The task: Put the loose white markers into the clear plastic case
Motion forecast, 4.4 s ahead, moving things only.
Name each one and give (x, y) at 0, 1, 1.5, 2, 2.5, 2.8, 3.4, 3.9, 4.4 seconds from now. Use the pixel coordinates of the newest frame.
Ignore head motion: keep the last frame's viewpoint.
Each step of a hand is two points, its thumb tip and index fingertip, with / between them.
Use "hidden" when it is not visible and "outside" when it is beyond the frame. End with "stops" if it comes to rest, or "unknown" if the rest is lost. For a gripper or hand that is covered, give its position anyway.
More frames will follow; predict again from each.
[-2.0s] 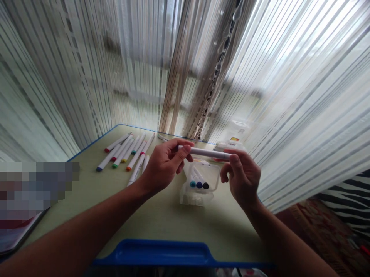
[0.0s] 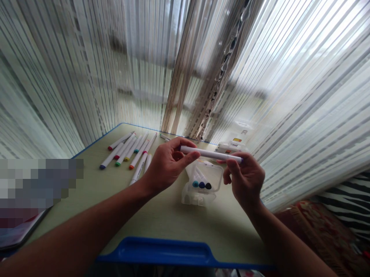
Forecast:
left hand: (202, 157)/(196, 150) (189, 141)/(195, 145) (201, 156)/(196, 150) (201, 154)/(196, 150) (192, 143)/(195, 146) (188, 141)/(194, 144) (200, 152)/(197, 147) (202, 160)/(196, 151) (199, 150)/(196, 141)
right hand: (227, 160)/(230, 161) (242, 156)/(229, 156) (227, 159)/(227, 158) (230, 158)/(226, 156) (239, 157)/(228, 155) (242, 156)/(229, 156) (229, 157)/(227, 154) (226, 159)/(227, 155) (236, 157)/(229, 152)

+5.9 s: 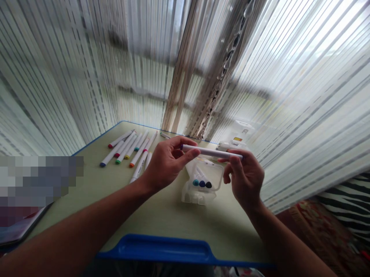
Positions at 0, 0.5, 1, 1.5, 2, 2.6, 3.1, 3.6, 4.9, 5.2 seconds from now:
left hand: (202, 156)/(198, 148) (193, 140)/(197, 138) (197, 143)/(196, 137) (203, 152)/(197, 146) (203, 158)/(196, 150) (193, 141)/(197, 141) (196, 146)/(196, 146) (203, 158)/(197, 151) (201, 153)/(196, 146) (202, 157)/(195, 149)
right hand: (232, 157)/(230, 154) (244, 155)/(231, 153) (244, 155)/(233, 152) (231, 158)/(232, 155) (235, 157)/(231, 156) (244, 156)/(231, 154) (240, 156)/(231, 155) (230, 158)/(229, 156) stops

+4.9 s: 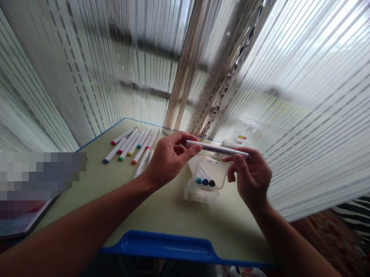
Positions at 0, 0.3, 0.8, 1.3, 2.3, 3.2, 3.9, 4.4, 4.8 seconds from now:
left hand: (205, 150)/(199, 143) (205, 154)/(198, 146) (205, 149)/(199, 144) (194, 136)/(198, 139) (207, 158)/(199, 150) (194, 137)/(200, 138) (193, 139)/(198, 144) (196, 140)/(197, 141) (199, 142)/(200, 143)
right hand: (235, 156)/(234, 152) (233, 156)/(235, 156) (233, 156)/(234, 155) (245, 153)/(235, 154) (230, 158)/(233, 156) (247, 154)/(236, 153) (245, 154)/(235, 153) (237, 155)/(232, 154) (237, 154)/(230, 154)

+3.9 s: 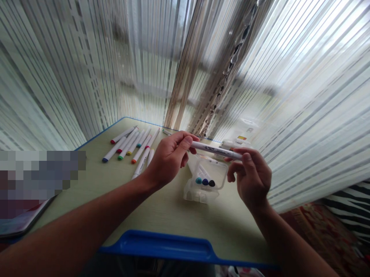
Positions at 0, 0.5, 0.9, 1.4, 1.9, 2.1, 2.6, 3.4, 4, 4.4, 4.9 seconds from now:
left hand: (194, 138)/(199, 144) (198, 139)/(198, 141) (200, 142)/(200, 143) (200, 143)/(202, 145) (201, 146)/(200, 148) (201, 146)/(201, 149) (202, 147)/(202, 150) (201, 149)/(203, 152) (200, 147)/(201, 151) (200, 146)/(201, 150) (199, 142)/(199, 146)
right hand: (246, 154)/(236, 154) (238, 155)/(232, 154) (238, 154)/(231, 154) (238, 154)/(230, 155) (239, 154)/(230, 156) (239, 153)/(230, 155) (238, 154)/(230, 156) (234, 155)/(228, 156) (233, 154)/(228, 156) (236, 154)/(229, 157) (232, 156)/(231, 155)

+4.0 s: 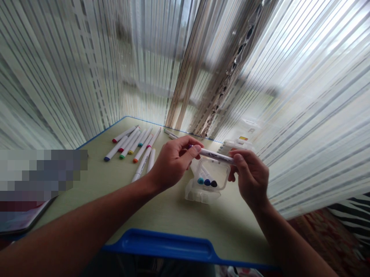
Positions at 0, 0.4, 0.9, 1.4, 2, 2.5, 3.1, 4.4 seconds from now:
left hand: (202, 147)/(203, 151) (202, 146)/(202, 150) (201, 142)/(201, 146) (200, 143)/(200, 146) (205, 147)/(203, 146) (195, 140)/(200, 139) (205, 148)/(204, 148) (216, 163)/(216, 149)
right hand: (235, 155)/(229, 156) (237, 155)/(230, 157) (234, 157)/(232, 156) (242, 154)/(234, 154) (247, 154)/(236, 154) (237, 156)/(235, 154) stops

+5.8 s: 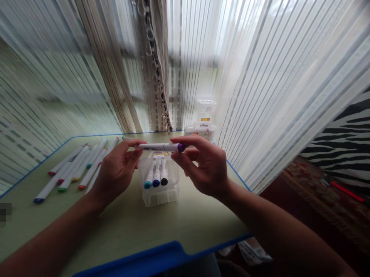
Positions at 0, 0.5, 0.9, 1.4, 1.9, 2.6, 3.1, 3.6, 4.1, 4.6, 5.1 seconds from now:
left hand: (144, 151)/(145, 145) (139, 149)/(140, 143) (137, 152)/(136, 144) (136, 157)/(138, 153) (135, 157)/(137, 152) (137, 157)/(137, 152) (136, 155)/(137, 149) (140, 147)/(141, 145) (143, 147)/(144, 145) (136, 146)/(138, 143) (138, 158)/(138, 150)
right hand: (173, 157)/(170, 143) (181, 146)/(178, 139) (181, 143)/(180, 140) (182, 145)/(181, 143) (183, 146)/(182, 145) (179, 145)/(178, 145) (178, 144)/(179, 144) (174, 152)/(176, 143) (175, 152)/(174, 141) (176, 150)/(177, 142) (177, 147)/(177, 143)

